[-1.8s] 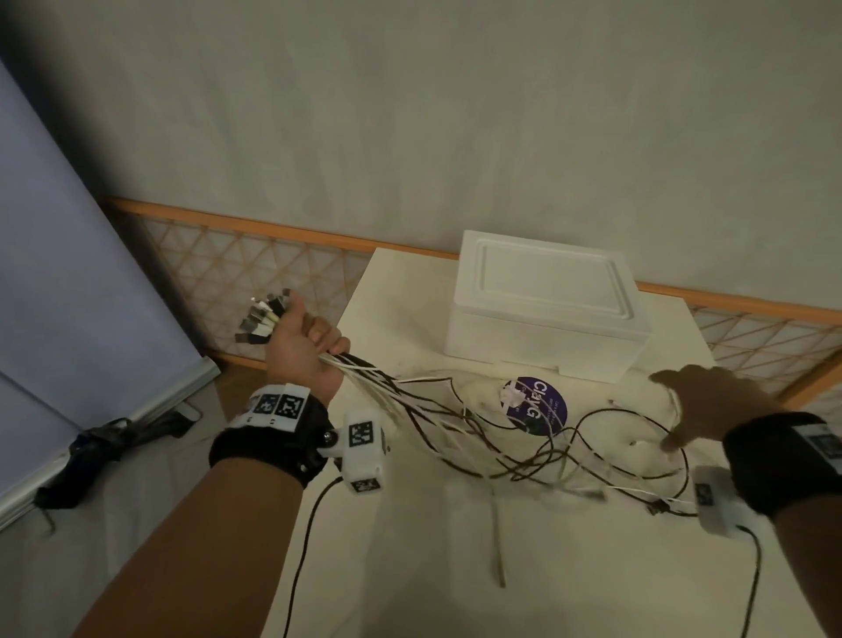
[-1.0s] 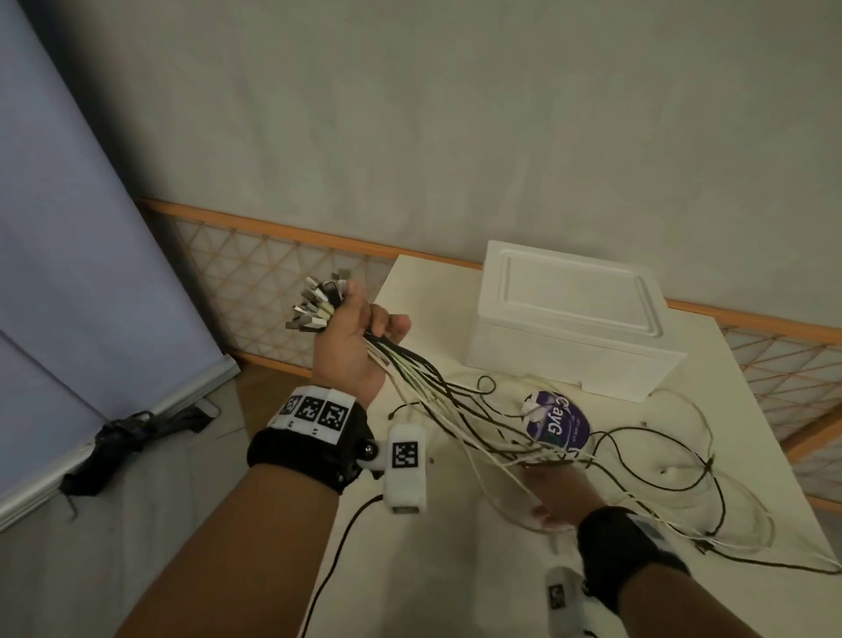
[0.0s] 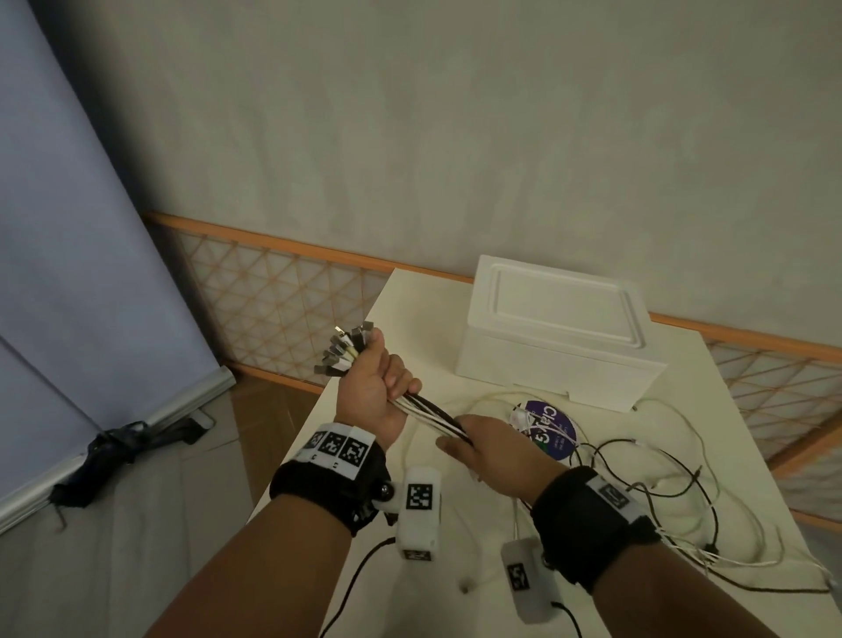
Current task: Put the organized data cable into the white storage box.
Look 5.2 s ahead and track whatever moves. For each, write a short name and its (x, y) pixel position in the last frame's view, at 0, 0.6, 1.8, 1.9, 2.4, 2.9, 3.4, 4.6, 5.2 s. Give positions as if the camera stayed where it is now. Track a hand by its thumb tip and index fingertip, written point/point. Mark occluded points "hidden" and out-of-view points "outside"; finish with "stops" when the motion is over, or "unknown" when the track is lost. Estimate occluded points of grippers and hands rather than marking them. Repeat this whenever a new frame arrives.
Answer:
bundle of black and white data cables: (434, 416) (415, 381) (451, 410) (458, 410) (490, 402) (488, 357) (472, 384) (432, 469) (456, 439)
left hand: (381, 329)/(385, 369) (443, 355)/(467, 367) (413, 357)/(397, 313) (482, 439)/(488, 367) (483, 419)/(482, 396) (503, 417)/(492, 437) (517, 419)/(527, 428) (427, 404)/(415, 366) (482, 471)/(463, 450)
right hand: (433, 437)/(456, 450) (424, 417)/(416, 412) (466, 413)/(493, 421) (461, 418)/(474, 421) (516, 425)/(520, 427) (515, 355)/(498, 346) (470, 372)/(466, 367) (450, 489)/(451, 471) (489, 446)/(489, 442)

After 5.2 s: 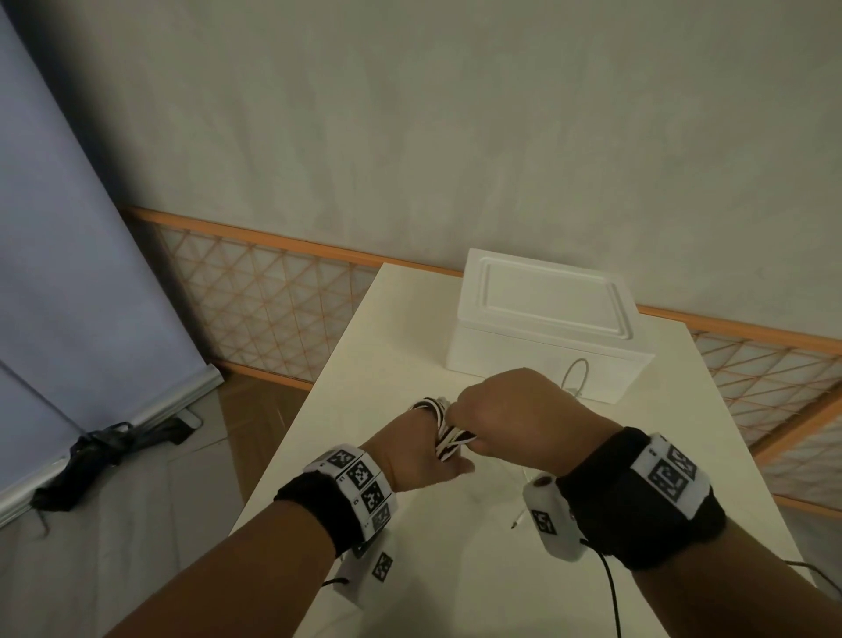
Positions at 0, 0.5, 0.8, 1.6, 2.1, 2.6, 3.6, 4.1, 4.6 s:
bundle of black and white data cables: (447, 434) (480, 419) (469, 390) (509, 425) (419, 425) (430, 452) (453, 451) (446, 428) (436, 434)
left hand: (474, 465)/(455, 444) (509, 452)/(487, 475) (451, 402)/(440, 431) (431, 443)/(434, 447) (440, 445)/(431, 427) (428, 464)/(427, 454) (401, 438)/(393, 435) (397, 423)/(392, 425) (343, 410)/(337, 412)
right hand: (480, 440)/(480, 436) (482, 397)/(461, 385) (523, 449)/(526, 434) (437, 436)/(417, 385) (444, 449)/(427, 408) (456, 475)/(437, 434) (521, 485)/(520, 478) (484, 439)/(487, 409) (547, 463)/(544, 460)

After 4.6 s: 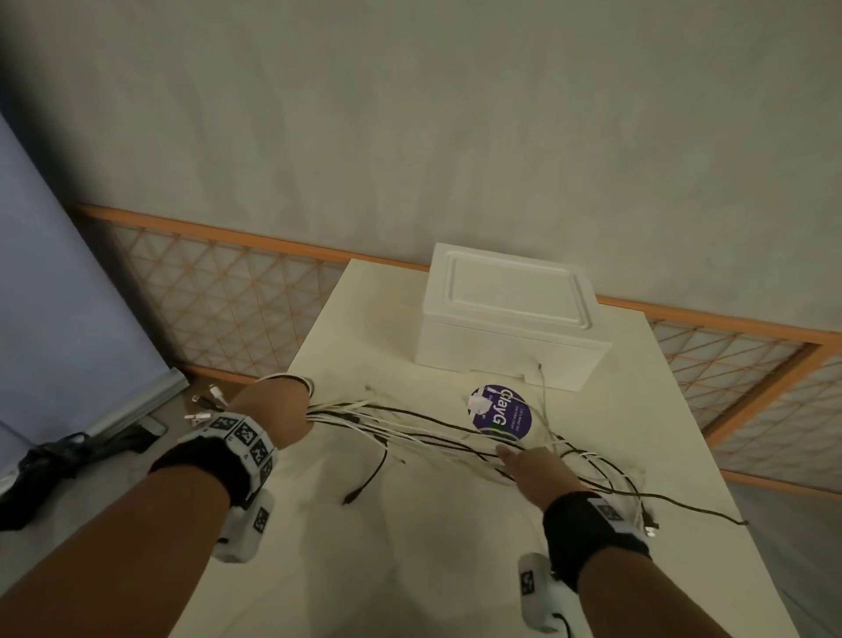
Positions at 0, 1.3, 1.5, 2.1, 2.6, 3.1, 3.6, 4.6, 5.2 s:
bundle of black and white data cables: (401, 428) (396, 424) (413, 403) (429, 419) (415, 422) (404, 415) (384, 409) (412, 437) (427, 441)
left hand: (306, 408)/(300, 410) (371, 420)/(361, 419) (413, 427)/(388, 425) (476, 457)/(450, 476) (458, 405)/(480, 379) (437, 399)/(453, 384) (407, 411)/(403, 414) (433, 524)/(434, 487) (438, 494)/(435, 487)
right hand: (511, 451)/(509, 448) (414, 435)/(418, 430) (439, 384)/(432, 370) (413, 373)/(413, 387) unknown

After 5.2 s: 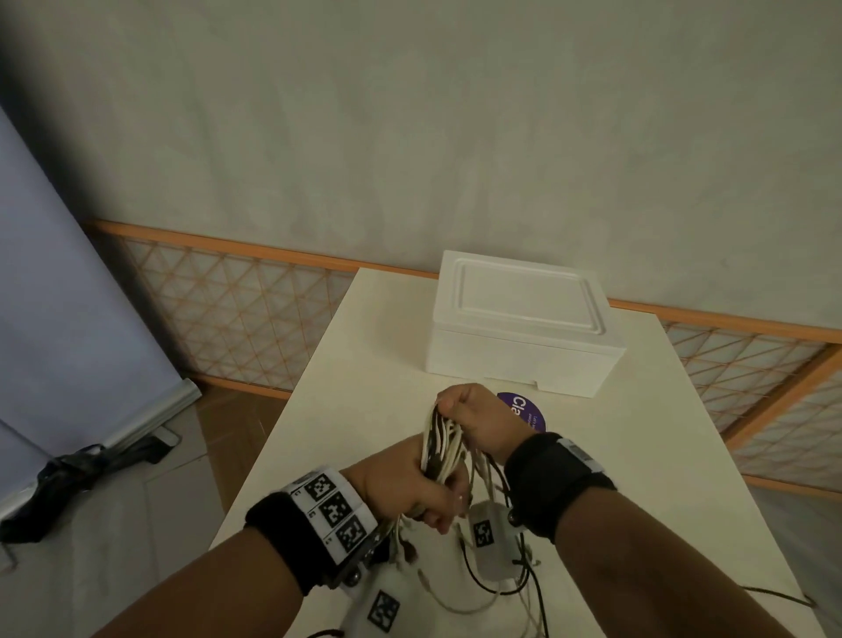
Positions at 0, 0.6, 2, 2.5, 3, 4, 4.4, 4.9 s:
bundle of black and white data cables: (441, 454) (383, 413) (395, 426) (427, 437) (430, 407) (413, 422) (404, 430) (454, 434)
left hand: (454, 508)/(450, 502) (399, 447)/(396, 437) (430, 449)/(414, 459) (432, 470)/(430, 463) (429, 436)/(428, 422) (409, 432)/(403, 416) (391, 440)/(374, 409) (480, 484)/(458, 447)
right hand: (423, 401)/(440, 429) (487, 449)/(505, 394) (436, 432)/(436, 345) (436, 445)/(434, 423) (442, 444)/(456, 402) (491, 462)/(497, 458) (574, 438)/(571, 432) (459, 474)/(448, 397)

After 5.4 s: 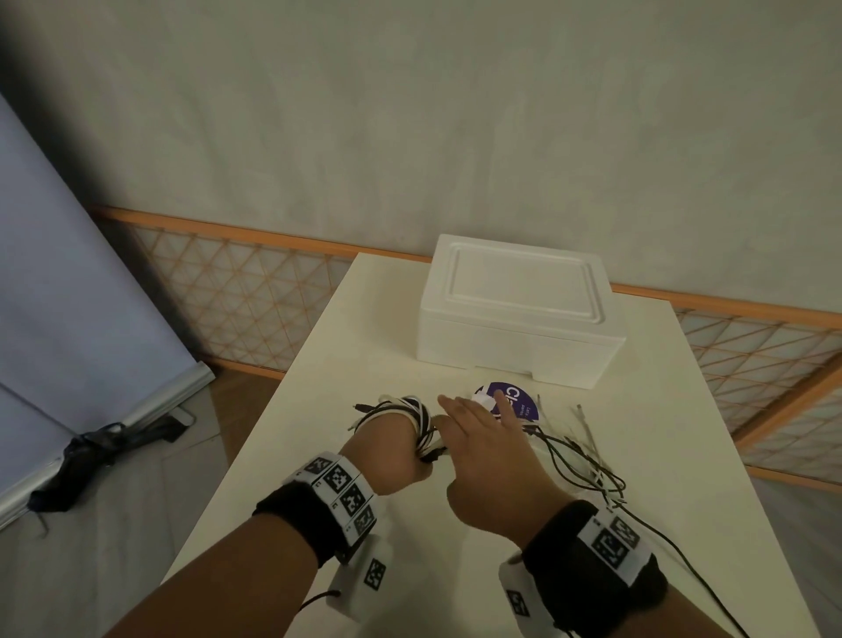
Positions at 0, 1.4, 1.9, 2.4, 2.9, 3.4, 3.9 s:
bundle of black and white data cables: (418, 428) (419, 443) (399, 441) (404, 446) (407, 439) (386, 427) (402, 460)
left hand: (425, 458)/(415, 430) (453, 457)/(466, 455) (420, 406)/(430, 394) (438, 439)/(464, 422) (432, 416)/(437, 387) (414, 435)/(409, 440) (443, 440)/(422, 461)
right hand: (461, 477)/(435, 428) (412, 414)/(405, 411) unknown

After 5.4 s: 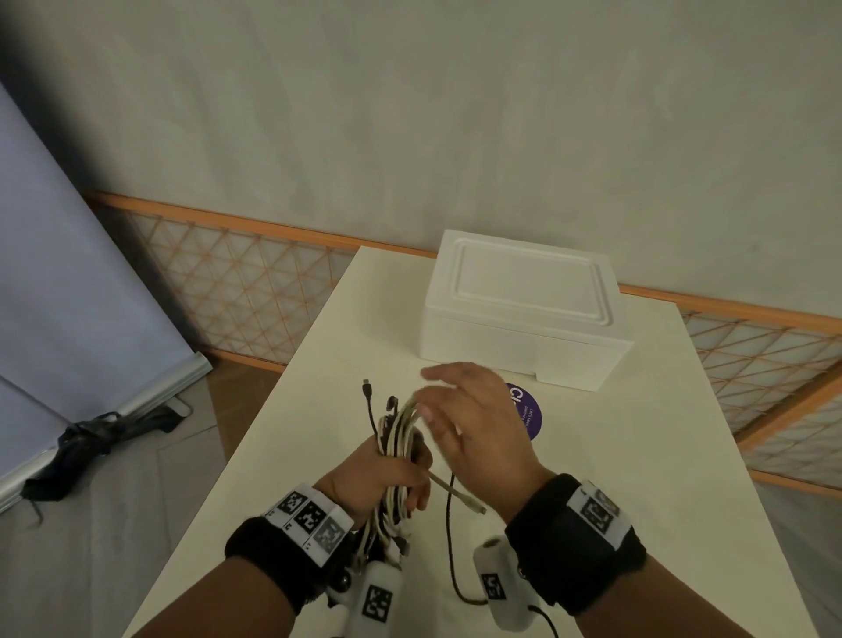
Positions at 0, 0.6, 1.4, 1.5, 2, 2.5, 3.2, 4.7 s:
bundle of black and white data cables: (395, 467) (415, 468) (362, 435) (360, 439) (387, 461) (394, 464) (402, 463) (403, 472)
left hand: (435, 478)/(425, 476) (453, 487)/(447, 482) (393, 436)/(384, 428) (388, 428)/(382, 425) (422, 478)/(418, 467) (429, 482)/(428, 478) (446, 489)/(445, 487) (441, 461)/(443, 472)
right hand: (424, 402)/(415, 394) (431, 382)/(435, 436) (466, 482)/(484, 438) (452, 459)/(498, 395) (412, 412)/(386, 385) (424, 394)/(397, 401) (420, 378)/(402, 419) (421, 464)/(419, 464)

